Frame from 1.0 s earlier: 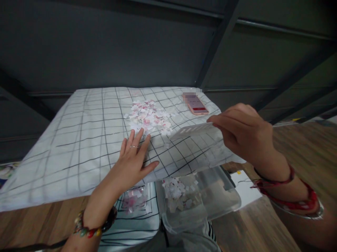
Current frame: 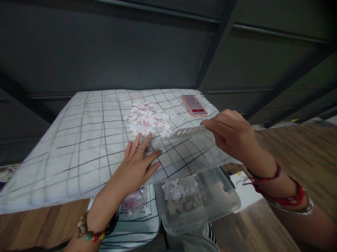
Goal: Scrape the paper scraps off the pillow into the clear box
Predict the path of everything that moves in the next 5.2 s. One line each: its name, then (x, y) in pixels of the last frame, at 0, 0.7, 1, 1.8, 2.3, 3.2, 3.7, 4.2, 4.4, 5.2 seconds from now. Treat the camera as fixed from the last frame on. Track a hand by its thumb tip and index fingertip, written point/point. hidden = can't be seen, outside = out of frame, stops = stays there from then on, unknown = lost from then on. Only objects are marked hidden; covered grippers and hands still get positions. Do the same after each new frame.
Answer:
white slotted plastic scraper: (189, 133) (184, 144) (188, 153) (180, 148) (148, 188) (163, 164) (159, 163) (188, 163) (186, 155) (152, 138)
left hand: (157, 162)/(161, 154) (146, 165)/(142, 143) (145, 170)/(139, 144) (133, 175)/(123, 144) (121, 181)/(111, 149) (130, 173)/(118, 146) (127, 173)/(115, 147) (145, 172)/(137, 145) (141, 170)/(130, 141) (128, 167)/(111, 148)
right hand: (213, 127)/(201, 128) (213, 133)/(201, 136) (214, 137)/(202, 142) (209, 145)/(197, 144) (191, 189)/(171, 183) (196, 150)/(182, 155) (189, 150)/(176, 155) (208, 140)/(199, 148) (207, 137)/(196, 143) (167, 120)/(158, 127)

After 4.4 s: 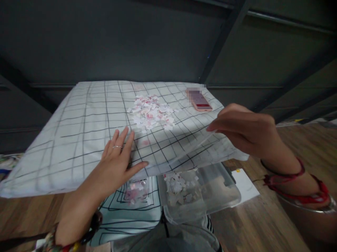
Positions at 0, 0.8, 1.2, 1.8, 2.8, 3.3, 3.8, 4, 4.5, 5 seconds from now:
white slotted plastic scraper: (193, 147) (157, 129) (156, 130) (163, 134) (163, 160) (159, 169) (188, 118) (190, 122) (190, 128) (194, 128)
small pink paper scraps: (145, 143) (148, 143) (149, 143) (154, 147) (148, 165) hidden hidden hidden hidden hidden
small white paper scraps: hidden hidden hidden hidden hidden hidden hidden (169, 128) (163, 136) (161, 137)
left hand: (145, 161)/(133, 133) (131, 158)/(114, 139) (130, 158)/(115, 139) (130, 158)/(115, 139) (127, 161)/(112, 142) (124, 163)/(111, 141) (152, 146)/(137, 127) (154, 147)/(139, 129) (153, 148)/(144, 131) (149, 150)/(160, 142)
right hand: (215, 129)/(203, 135) (173, 112)/(164, 118) (174, 112)/(164, 119) (184, 113)/(173, 121) (202, 155)/(186, 154) (198, 166)/(179, 164) (210, 114)/(200, 114) (212, 118)/(203, 119) (215, 122)/(204, 123) (220, 123)/(209, 124)

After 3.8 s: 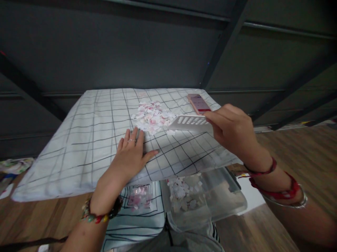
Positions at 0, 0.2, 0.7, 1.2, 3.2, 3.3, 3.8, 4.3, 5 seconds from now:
white slotted plastic scraper: (191, 124) (193, 128) (192, 133) (197, 133) (223, 167) (216, 179) (205, 149) (192, 145) (189, 142)
small white paper scraps: hidden (172, 134) (166, 141) (165, 143) (165, 143) (165, 143) (165, 143) (165, 143) (167, 151)
left hand: (155, 150)/(141, 132) (157, 152)/(143, 134) (157, 153)/(148, 136) (153, 154)/(163, 146) (153, 160)/(153, 145) (147, 161)/(147, 146) (140, 160)/(138, 143) (147, 161)/(145, 143) (160, 153)/(162, 147)
right hand: (211, 119)/(202, 120) (214, 123)/(205, 124) (217, 127)/(207, 128) (222, 129)/(211, 129) (252, 177)/(234, 170) (247, 186)/(224, 178) (232, 149)/(221, 146) (217, 135)/(206, 136) (221, 134)/(206, 136)

